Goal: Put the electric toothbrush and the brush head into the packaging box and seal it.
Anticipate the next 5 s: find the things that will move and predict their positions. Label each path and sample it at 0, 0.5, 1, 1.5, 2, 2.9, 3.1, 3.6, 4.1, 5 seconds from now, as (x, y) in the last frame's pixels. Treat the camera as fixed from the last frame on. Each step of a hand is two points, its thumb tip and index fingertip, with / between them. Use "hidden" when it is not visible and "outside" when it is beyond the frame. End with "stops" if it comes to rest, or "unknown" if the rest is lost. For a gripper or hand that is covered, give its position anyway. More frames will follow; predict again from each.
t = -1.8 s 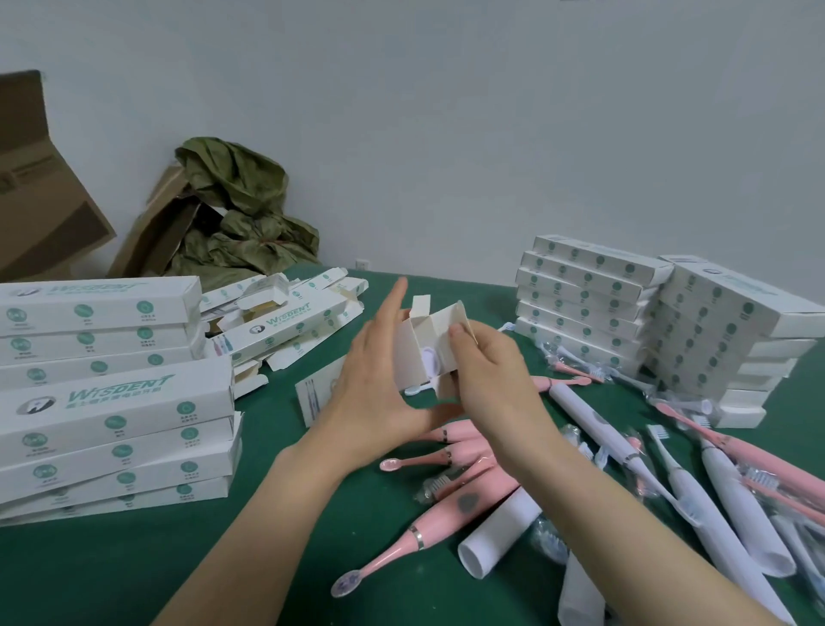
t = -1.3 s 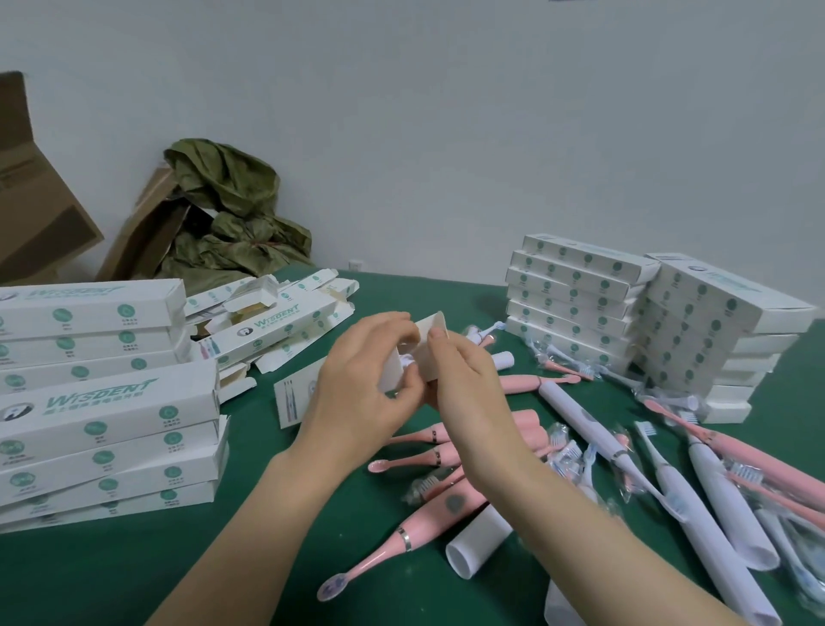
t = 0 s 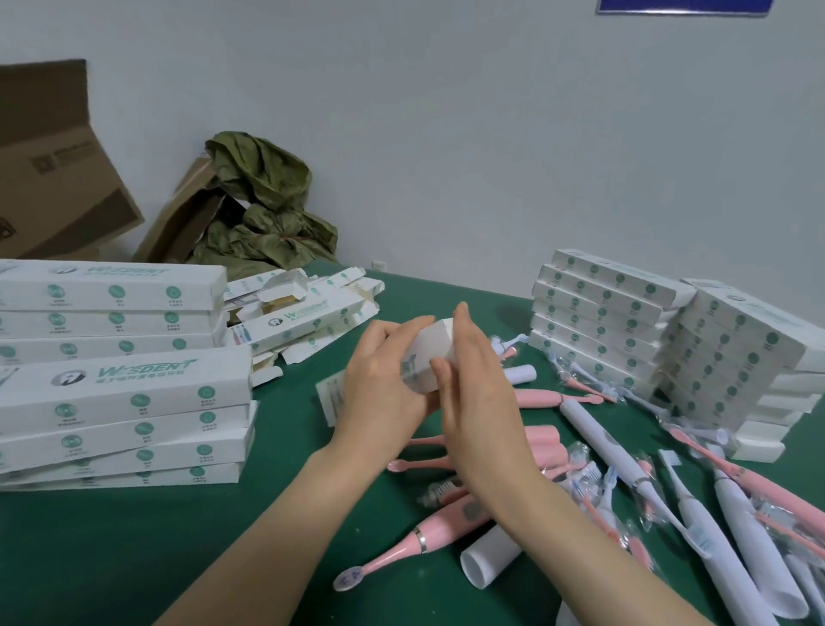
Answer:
white Wisdent toothbrush box: (402, 364) (214, 317) (69, 361) (108, 353) stops
white Wisdent toothbrush box: (294, 320) (294, 320) (294, 320) (294, 320) (275, 321) (418, 349) (457, 345) (434, 313) (486, 280) (453, 343)
left hand: (446, 360)/(431, 310) (322, 356)/(335, 252) (164, 400)/(206, 305) (366, 392)/(382, 337) (322, 332)/(320, 283) (443, 370)/(441, 311) (470, 388)/(457, 292) (402, 323)/(347, 252) (531, 306)/(541, 219) (485, 339)/(480, 294)
right hand: (437, 354)/(456, 299) (463, 341)/(449, 349) (434, 425)/(433, 447) (451, 414)/(448, 433) (482, 395)/(477, 407) (508, 313)/(493, 332) (536, 313)/(521, 343) (531, 338)/(513, 344) (594, 228)/(529, 225) (482, 309)/(452, 268)

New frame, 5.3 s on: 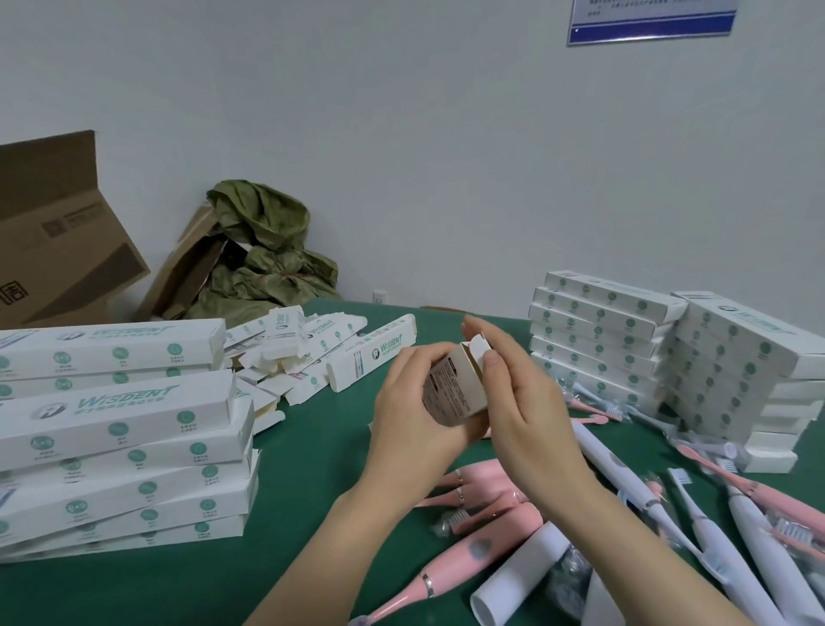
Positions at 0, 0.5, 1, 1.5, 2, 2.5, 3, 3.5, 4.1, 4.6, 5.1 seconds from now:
white Wisdent toothbrush box: (449, 387) (449, 391) (423, 334) (437, 395) (442, 389) (446, 389) (449, 396) (408, 400) (411, 408) (383, 417) (394, 419)
pink electric toothbrush: (480, 492) (480, 492) (480, 492) (480, 492) (480, 492) (480, 492) (480, 492) (497, 487) (493, 498) (622, 318) (502, 389)
left hand: (495, 414)/(477, 356) (485, 404)/(477, 350) (385, 339)/(384, 289) (485, 407)/(449, 327) (448, 376)/(462, 368) (495, 394)/(479, 344) (481, 414)/(473, 352) (450, 400)/(438, 347) (471, 431)/(453, 362) (448, 418)/(435, 367) (476, 412)/(460, 356)
right hand: (487, 349)/(458, 313) (470, 357)/(467, 309) (498, 351)/(486, 370) (500, 338)/(487, 359) (491, 359)/(477, 363) (483, 361)/(465, 359) (481, 361)/(463, 365) (553, 499)/(540, 465) (542, 498)/(540, 481) (725, 282)/(710, 277) (509, 361)/(536, 343)

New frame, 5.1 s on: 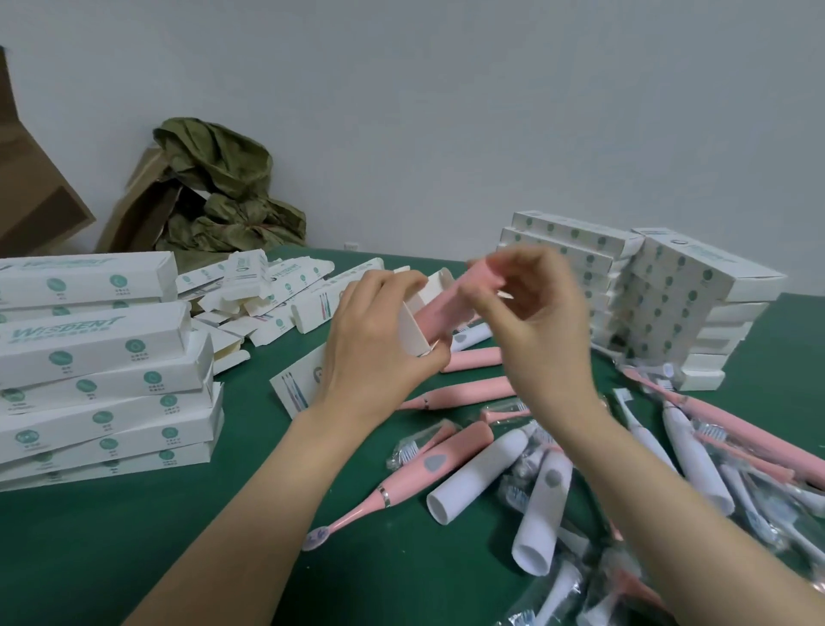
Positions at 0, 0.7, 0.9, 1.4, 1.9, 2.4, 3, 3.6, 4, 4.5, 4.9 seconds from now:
white Wisdent toothbrush box: (355, 346) (365, 344) (360, 343) (362, 357) (362, 358) (369, 352) (372, 356) (386, 368) (378, 363) (390, 352) (391, 353)
pink electric toothbrush: (454, 305) (414, 332) (410, 330) (431, 343) (429, 340) (430, 342) (434, 349) (439, 348) (443, 347) stops
wrapped pink brush head: (423, 443) (413, 456) (469, 380) (464, 295) (442, 313) hidden hidden hidden hidden hidden hidden
wrapped pink brush head: (505, 413) (505, 413) (505, 413) (505, 413) (505, 413) (505, 413) (522, 332) (457, 340) (457, 322) hidden hidden
left hand: (435, 339)/(419, 285) (429, 337)/(408, 285) (426, 331)/(406, 281) (440, 345)/(425, 295) (445, 338)/(414, 284) (443, 346)/(417, 279) (441, 356)/(424, 293) (466, 378)/(454, 306) (462, 363)/(441, 292) (471, 355)/(443, 269) (468, 356)/(458, 304)
right hand: (464, 283)/(489, 262) (435, 432)/(398, 435) (471, 379)/(461, 389) (462, 289)/(464, 285) (452, 310)/(436, 265) (489, 305)/(450, 294) (508, 332)/(517, 342) (467, 345)/(461, 369) (458, 298)/(475, 287) (475, 301)/(474, 308) (474, 284)/(467, 324)

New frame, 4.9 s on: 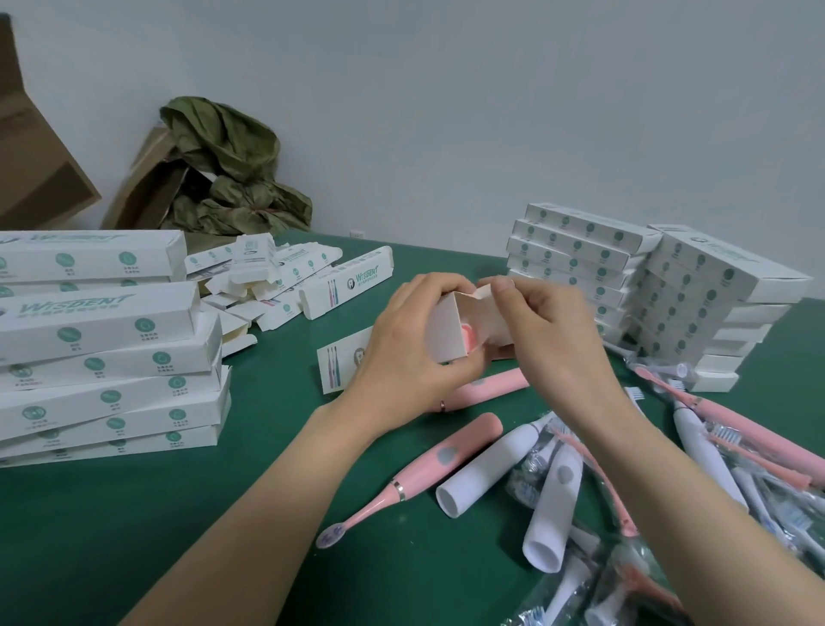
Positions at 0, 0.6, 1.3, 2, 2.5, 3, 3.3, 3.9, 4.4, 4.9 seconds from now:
white Wisdent toothbrush box: (406, 339) (410, 340) (439, 333) (437, 332) (439, 332) (124, 259) (28, 285) (132, 281) stops
white Wisdent toothbrush box: (347, 281) (347, 281) (347, 281) (347, 281) (347, 281) (347, 281) (347, 281) (347, 281) (355, 268) (462, 243)
left hand: (484, 346)/(476, 292) (450, 363)/(440, 313) (485, 361)/(481, 295) (484, 360)/(474, 294) (490, 358)/(475, 287) (230, 310)/(243, 231) (126, 331)/(159, 264) (375, 306)/(373, 271) (340, 281)/(333, 266) (469, 252)/(477, 216)
right hand: (494, 272)/(484, 313) (493, 295)/(483, 261) (515, 281)/(487, 255) (512, 284)/(489, 251) (507, 297)/(490, 249) (486, 345)/(481, 355) (458, 377)/(452, 387) (484, 375)/(476, 379) (496, 374)/(484, 375) (487, 235)/(460, 236)

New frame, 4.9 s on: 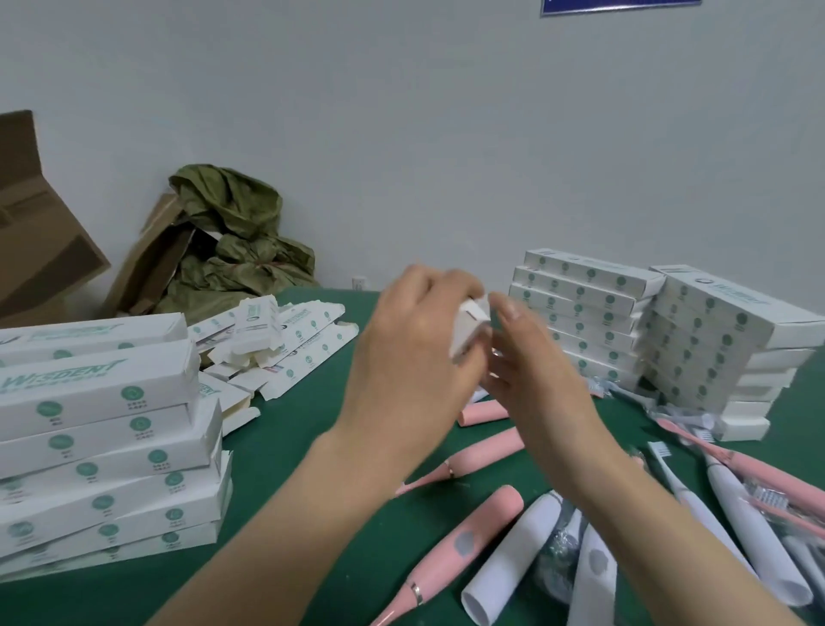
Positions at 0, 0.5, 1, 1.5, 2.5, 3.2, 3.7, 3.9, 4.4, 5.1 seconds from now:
white Wisdent toothbrush box: (464, 329) (498, 316) (474, 309) (479, 318) (472, 329) (427, 392) (474, 421) (470, 395) (440, 375) (350, 373)
white electric toothbrush: (474, 393) (474, 393) (474, 393) (474, 393) (474, 393) (474, 393) (474, 393) (474, 393) (474, 393) (456, 401)
left hand: (472, 327)/(477, 289) (500, 382)/(534, 285) (517, 346)/(506, 272) (509, 325)/(519, 276) (396, 378)/(341, 293) (437, 366)/(469, 305) (477, 306)/(487, 316) (477, 289)/(495, 284) (478, 364)/(467, 302) (399, 368)/(384, 314)
right hand: (490, 311)/(461, 304) (516, 282)/(481, 280) (543, 287)/(508, 252) (518, 297)/(528, 252) (545, 308)/(555, 289) (458, 340)/(488, 294) (531, 309)/(518, 304) (518, 312)/(508, 305) (498, 323)/(482, 321) (468, 394)/(463, 386)

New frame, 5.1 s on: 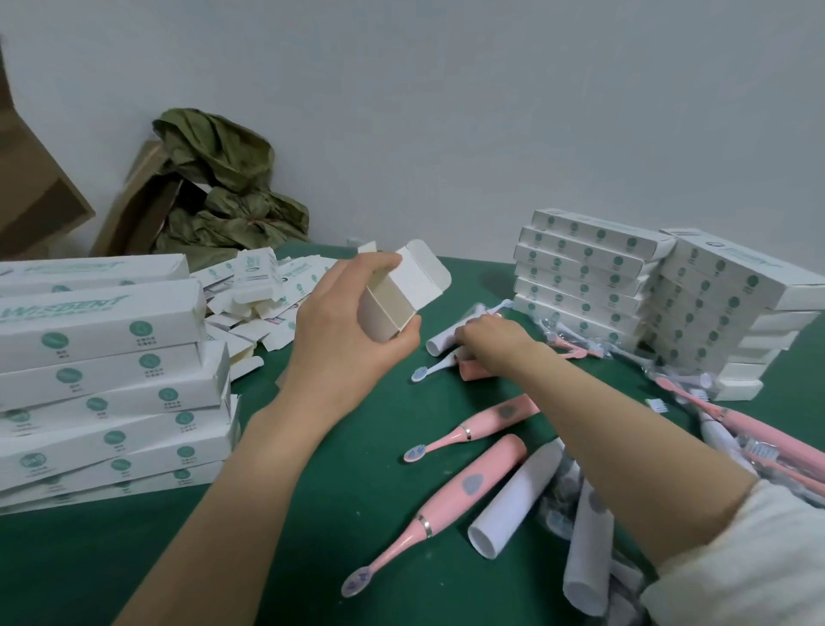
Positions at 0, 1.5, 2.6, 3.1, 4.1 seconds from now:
white Wisdent toothbrush box: (371, 310) (393, 356) stops
white electric toothbrush: (458, 358) (532, 297) (447, 337) (455, 349) (454, 345)
wrapped white brush head: (565, 480) (565, 480) (565, 480) (545, 289) (492, 323)
left hand: (410, 316)/(397, 260) (474, 353)/(468, 293) (464, 350)/(446, 287) (468, 359)/(457, 297) (475, 360)/(453, 280)
right hand: (470, 351)/(465, 343) (534, 284)/(548, 248) (558, 468)/(545, 461) (550, 286)/(555, 297) (502, 313)/(478, 309)

